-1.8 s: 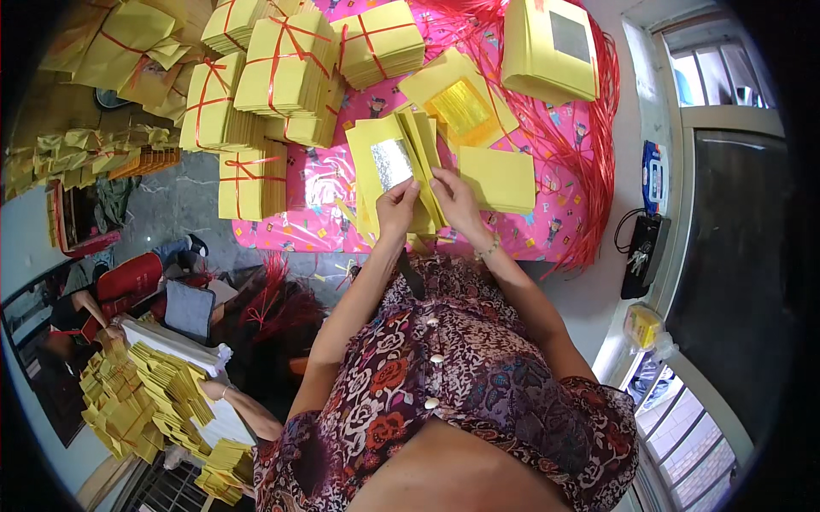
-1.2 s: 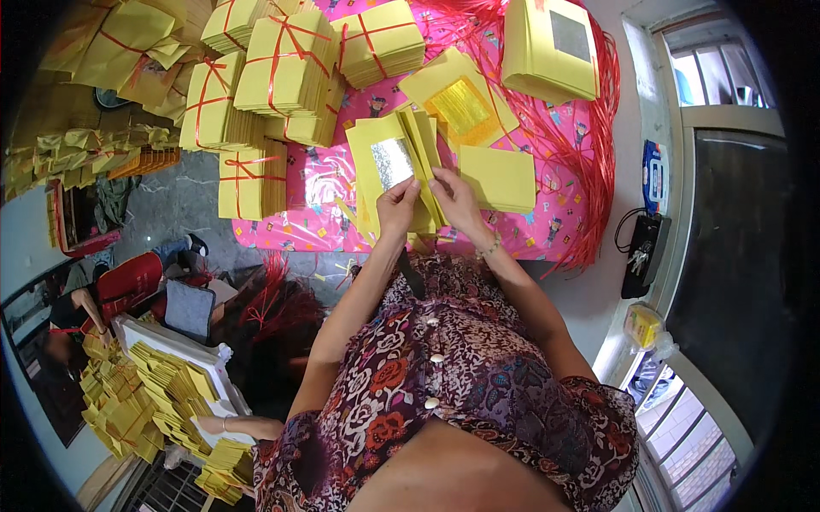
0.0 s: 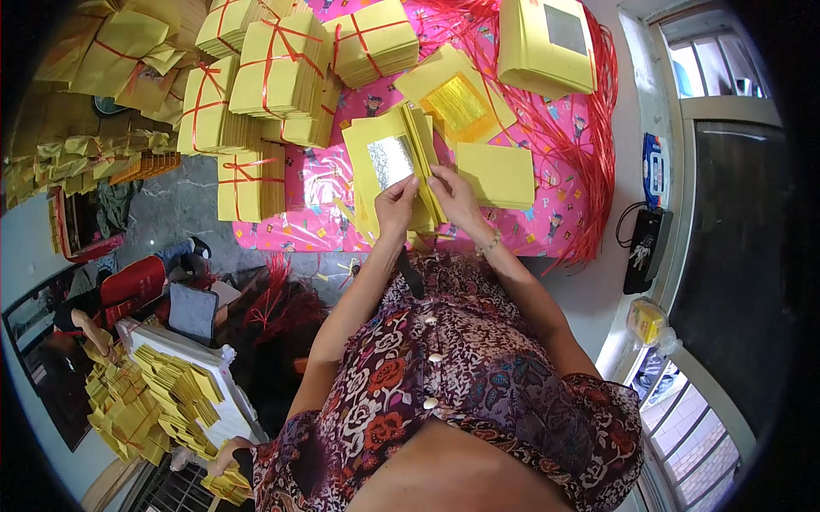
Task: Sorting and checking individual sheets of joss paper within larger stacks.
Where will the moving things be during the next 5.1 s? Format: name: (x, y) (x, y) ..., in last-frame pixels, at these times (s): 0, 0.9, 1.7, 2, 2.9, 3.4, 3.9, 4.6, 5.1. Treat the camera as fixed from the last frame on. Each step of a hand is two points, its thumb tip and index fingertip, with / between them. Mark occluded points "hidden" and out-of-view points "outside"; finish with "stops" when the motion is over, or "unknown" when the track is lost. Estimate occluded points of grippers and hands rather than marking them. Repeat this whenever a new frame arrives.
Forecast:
bunch of yellow joss paper with silver foil: (389, 164) (389, 164) (388, 164) (388, 164) (386, 163) (387, 162) (399, 171) (403, 197) (391, 152)
left hand: (416, 179)/(416, 176) (417, 179)/(416, 178) (419, 178)/(416, 173) (416, 178)/(415, 176) (414, 179)/(416, 178) (414, 177)/(417, 178) (373, 205)/(374, 184) (371, 193)/(370, 184) (374, 178)/(343, 160)
right hand: (430, 180)/(428, 167) (429, 182)/(429, 169) (428, 187)/(424, 173) (426, 188)/(423, 173) (431, 186)/(426, 174) (425, 195)/(434, 172) (438, 181)/(435, 173) (436, 177)/(432, 160) (425, 153)/(438, 156)

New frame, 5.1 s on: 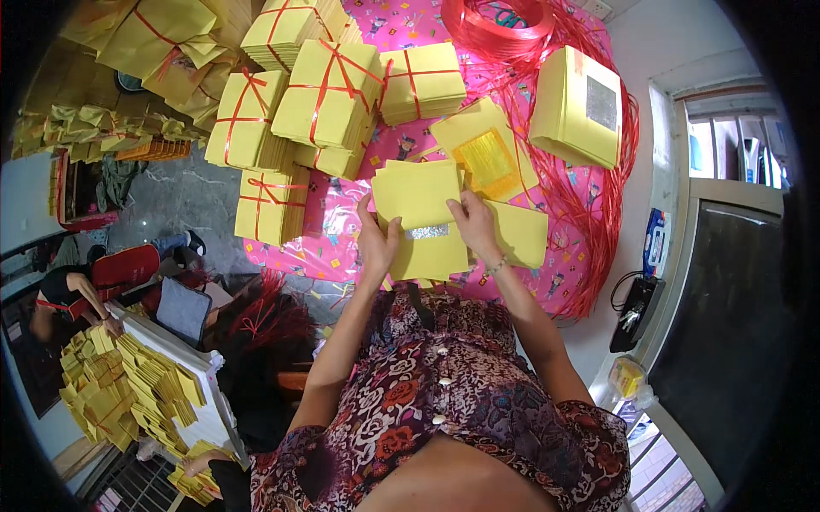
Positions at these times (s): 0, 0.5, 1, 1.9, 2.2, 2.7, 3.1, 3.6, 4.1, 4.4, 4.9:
bunch of yellow joss paper with silver foil: (418, 196) (420, 195) (418, 196) (419, 194) (418, 192) (417, 198) (420, 197) (444, 196) (510, 232) stops
bunch of yellow joss paper with silver foil: (427, 243) (427, 243) (427, 243) (427, 243) (427, 243) (427, 243) (427, 243) (427, 243) (427, 243) (427, 243) (457, 247)
left hand: (397, 219)/(369, 196) (395, 218)/(382, 202) (393, 216)/(381, 201) (413, 223)/(404, 210) (413, 223)/(405, 210) (393, 225)/(389, 217) (392, 220)/(383, 210) (400, 209)/(389, 191) (481, 237)/(471, 210) (480, 243)/(475, 215) (435, 247)/(435, 232)
right hand: (449, 202)/(460, 206) (448, 201)/(460, 206) (446, 201)/(460, 206) (425, 226)/(431, 221) (425, 223)/(432, 220) (415, 225)/(428, 219) (415, 227)/(419, 205) (473, 215)/(482, 195) (528, 245)/(542, 228) (526, 249)/(542, 231) (521, 243)/(534, 225)

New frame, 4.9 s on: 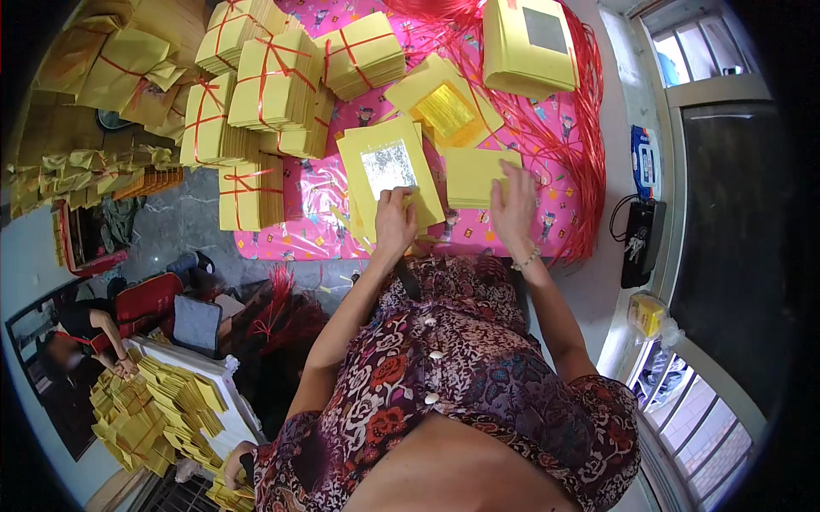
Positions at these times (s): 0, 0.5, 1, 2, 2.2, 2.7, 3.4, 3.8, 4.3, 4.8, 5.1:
bunch of yellow joss paper with silver foil: (389, 173) (383, 172) (369, 172) (373, 172) stops
left hand: (411, 205)/(408, 191) (404, 191)/(403, 186) (408, 184)/(403, 181) stops
right hand: (496, 183)/(505, 162) (430, 192)/(436, 181) (414, 206)/(417, 190) (432, 187)/(427, 175) stops

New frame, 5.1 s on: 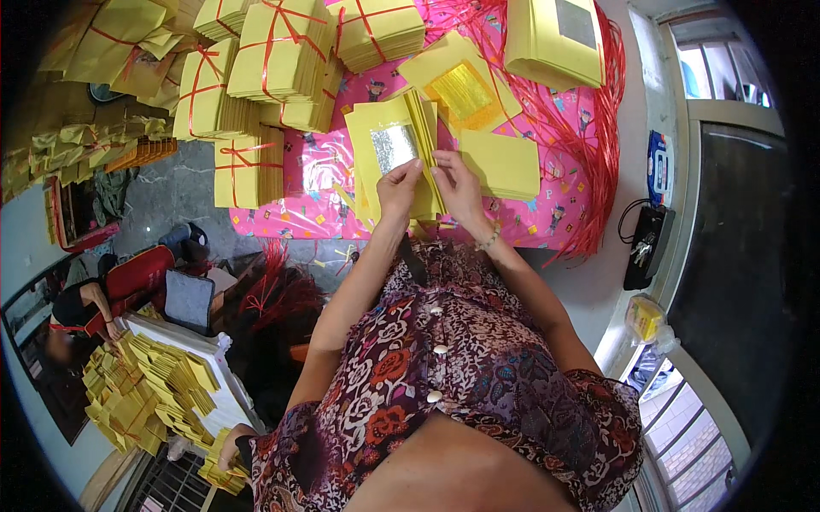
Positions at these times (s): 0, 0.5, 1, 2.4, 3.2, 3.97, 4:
bunch of yellow joss paper with silver foil: (393, 154) (396, 152) (338, 205) (405, 172) (410, 166) stops
silver-foil joss sheet with orange marks: (569, 31) (569, 31) (569, 31) (570, 20) (411, 161) stops
left hand: (419, 162)/(419, 162) (393, 161)/(400, 161) (323, 205)/(329, 191) (380, 174)/(381, 160) (344, 153)/(375, 152) (385, 168)/(381, 148) (387, 167)/(382, 146)
right hand: (434, 169)/(437, 154) (435, 166)/(437, 150) (385, 234)/(374, 221) (558, 60)/(558, 49) (419, 222)/(404, 211) (446, 150)/(459, 128) (449, 145)/(462, 126)

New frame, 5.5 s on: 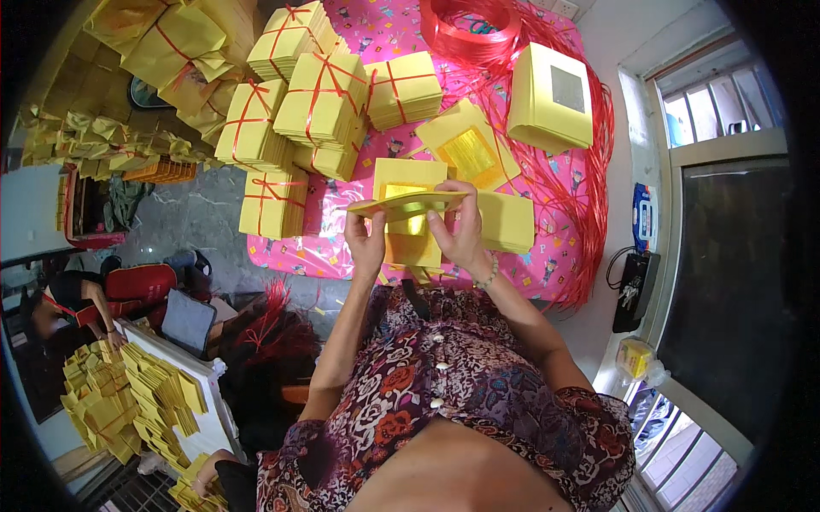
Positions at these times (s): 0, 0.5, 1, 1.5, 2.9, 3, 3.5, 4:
bunch of yellow joss paper with silver foil: (407, 204) (416, 201) (416, 229) (413, 230) (410, 212) stops
silver-foil joss sheet with orange marks: (409, 209) (420, 203) (418, 225) (414, 224) hidden hidden hidden hidden
left hand: (379, 213)/(372, 201) (379, 196)/(377, 187) (384, 213)/(383, 198) (381, 219)/(383, 209) (383, 224)/(373, 219) (384, 225)/(374, 220) (384, 225)/(370, 216) (384, 223)/(369, 214)
right hand: (434, 213)/(447, 187) (450, 189)/(451, 179) (450, 204)/(443, 204) (464, 232)/(456, 204) (435, 212)/(453, 214) stops

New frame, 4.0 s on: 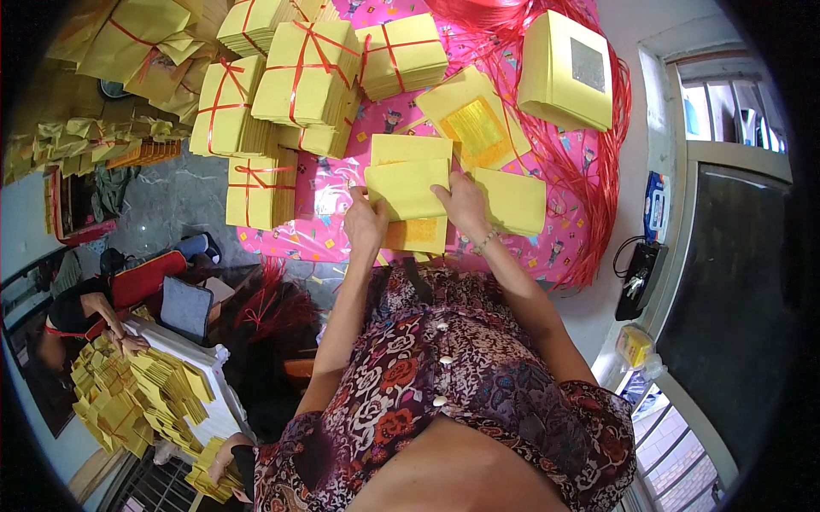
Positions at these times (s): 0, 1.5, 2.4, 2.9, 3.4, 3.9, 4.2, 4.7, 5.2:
bunch of yellow joss paper with silver foil: (407, 189) (409, 186) (406, 184) (398, 180) (501, 191) (495, 197) (492, 195) (500, 199) (500, 199)
left hand: (380, 201)/(363, 191) (402, 213)/(390, 199) (381, 212)/(378, 199) (368, 190)/(349, 180) (470, 199)/(453, 171) (465, 210)/(448, 176) (463, 207)/(442, 173) (469, 215)/(469, 176) (435, 212)/(436, 189)
right hand: (433, 189)/(452, 188) (417, 216)/(426, 212) (411, 218)/(418, 201) (408, 210)/(408, 193) (525, 206)/(541, 188) (512, 213)/(532, 194) (515, 206)/(531, 192) (560, 118)/(580, 89) (556, 107)/(560, 81)

